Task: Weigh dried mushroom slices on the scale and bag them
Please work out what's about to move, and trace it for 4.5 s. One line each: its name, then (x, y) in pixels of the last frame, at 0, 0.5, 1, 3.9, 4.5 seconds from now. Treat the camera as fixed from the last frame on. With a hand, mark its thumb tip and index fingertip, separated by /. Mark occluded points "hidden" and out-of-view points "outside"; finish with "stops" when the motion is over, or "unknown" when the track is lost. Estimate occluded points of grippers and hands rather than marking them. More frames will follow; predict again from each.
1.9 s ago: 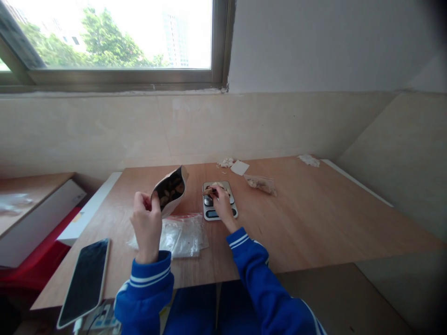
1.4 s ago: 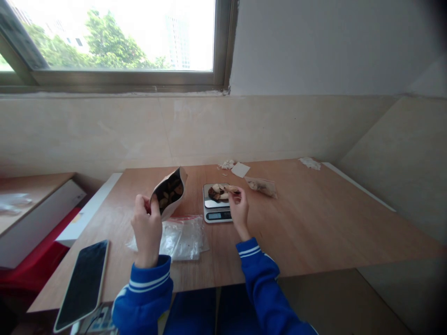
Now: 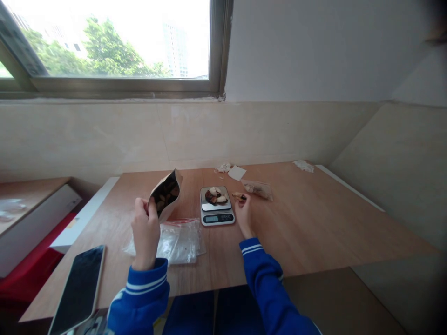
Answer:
brown paper pouch: (166, 195) (170, 194) (172, 195) (180, 192) (182, 195)
tan dried mushroom slice: (238, 195) (224, 187) (222, 190) stops
left hand: (153, 201)/(151, 211) (157, 202)/(155, 212) (159, 202)/(157, 212) (170, 211)/(169, 217) (172, 210)/(171, 218)
right hand: (238, 201)/(241, 194) (226, 188)/(223, 181) (228, 188)/(226, 184) (167, 212)/(162, 206) (176, 220)/(175, 217)

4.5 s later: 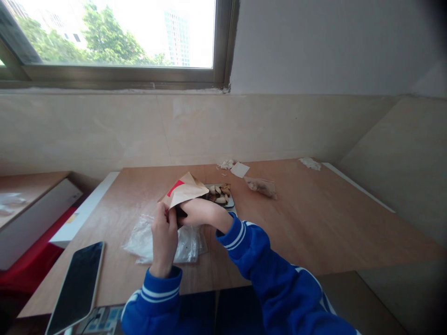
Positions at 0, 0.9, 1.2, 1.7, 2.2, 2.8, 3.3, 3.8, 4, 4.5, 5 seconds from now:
brown paper pouch: (183, 193) (179, 195) (160, 185) (165, 185) (177, 185) (174, 184) stops
tan dried mushroom slice: (226, 189) (226, 189) (226, 189) (226, 189) (235, 183) (259, 201) (260, 203) stops
brown dried mushroom pieces: hidden (215, 196) (247, 199) (242, 205) stops
left hand: (172, 208)/(171, 216) (162, 195)/(156, 206) (143, 190)/(134, 186) (146, 188)/(146, 187) (154, 177)/(160, 184) (157, 183)/(158, 179) (163, 196)/(156, 192) (189, 216)/(187, 215) (189, 215)/(187, 212) (189, 212)/(192, 210) (189, 212)/(193, 210)
right hand: (177, 218)/(175, 215) (216, 203)/(216, 205) (248, 200)/(248, 199) (235, 187)/(231, 183) (231, 186)/(235, 180) (261, 203)/(260, 196) (262, 203)/(261, 197) (249, 209)/(248, 196) (249, 210)/(249, 198) (251, 206)/(255, 201) (228, 189)/(228, 187)

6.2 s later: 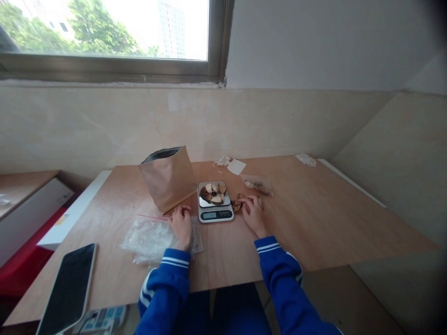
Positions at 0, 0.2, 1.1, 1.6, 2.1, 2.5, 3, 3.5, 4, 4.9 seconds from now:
dark-edged dried mushroom slice: hidden (242, 199) (223, 188) (220, 185) (238, 184) (241, 185) (244, 187) stops
right hand: (245, 204)/(239, 201) (241, 204)/(239, 198) (225, 185)/(223, 179) (223, 180)/(218, 175) (236, 186)/(232, 182) (244, 195)/(236, 191) (244, 201)/(240, 200) (234, 188)/(227, 188) (239, 196)/(232, 193) (217, 199)/(216, 196)

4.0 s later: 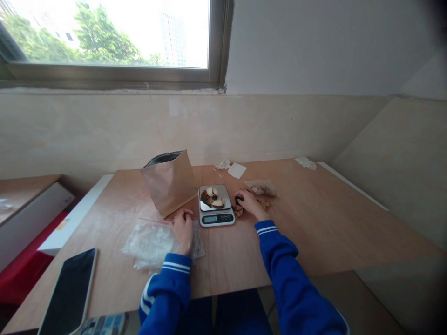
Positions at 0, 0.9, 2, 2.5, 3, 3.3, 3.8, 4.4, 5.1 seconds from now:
brown dried mushroom pieces: (238, 210) (238, 210) (238, 210) (238, 210) hidden hidden hidden (242, 210) (216, 203)
dark-edged dried mushroom slice: (245, 191) (245, 191) (244, 192) (245, 191) (219, 199) stops
pale dried mushroom slice: (217, 203) (217, 203) hidden hidden (251, 203) stops
dark dried mushroom piece: (239, 198) hidden (224, 192) stops
right hand: (240, 200)/(233, 197) (218, 203)/(217, 200) (243, 194)/(239, 191) (240, 194)/(241, 186) (224, 204)/(221, 197) (239, 208)/(235, 206) (239, 210)/(235, 208) (239, 210)/(238, 204) (213, 208)/(214, 199)

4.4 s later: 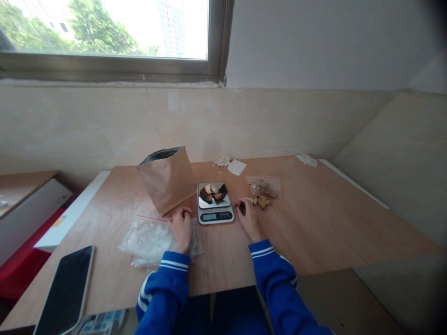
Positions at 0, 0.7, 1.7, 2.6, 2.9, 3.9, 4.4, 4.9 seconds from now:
brown dried mushroom pieces: (242, 207) (215, 200) (208, 205) stops
left hand: (185, 213)/(191, 213) (185, 213)/(192, 213) (185, 213)/(192, 213) (185, 214)/(190, 213) (179, 214)/(184, 213) (188, 238)/(181, 240) (165, 224)/(162, 218) (169, 219)/(169, 217)
right hand: (238, 207)/(237, 201) (212, 206)/(213, 196) (209, 209)/(205, 197) (235, 199)/(229, 199) (235, 199)/(228, 200) (236, 199)/(230, 201) (236, 200)/(230, 203) (218, 219)/(211, 224)

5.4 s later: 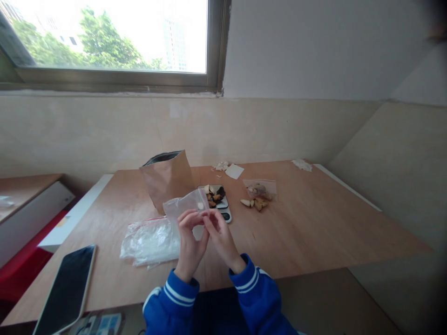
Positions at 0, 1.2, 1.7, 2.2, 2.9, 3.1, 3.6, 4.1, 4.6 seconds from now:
small clear zip bag: (186, 208) (199, 208) (186, 200) (190, 205) (197, 209) (198, 211) (192, 210) stops
dark-edged dried mushroom slice: (217, 198) (217, 198) (219, 198) (221, 197) (205, 190) (198, 207) (193, 206) (194, 209) (193, 210)
dark dried mushroom piece: (221, 192) (221, 192) (220, 194) (223, 196) (227, 200) (228, 201) (231, 203) (216, 194) hidden
left hand: (207, 226)/(199, 215) (192, 212)/(195, 223) (177, 199)/(178, 214) (181, 199)/(182, 214) (188, 201)/(191, 215) (188, 202)/(190, 215) (183, 203)/(183, 215) (186, 203)/(187, 217) (184, 205)/(186, 219)
right hand: (206, 217)/(202, 214) (215, 204)/(213, 207) (215, 194)/(214, 186) (217, 195)/(218, 193) (205, 179)/(202, 181) (215, 180)/(208, 182) (234, 207)/(228, 201) (217, 190)/(216, 195) (211, 188)/(208, 194)

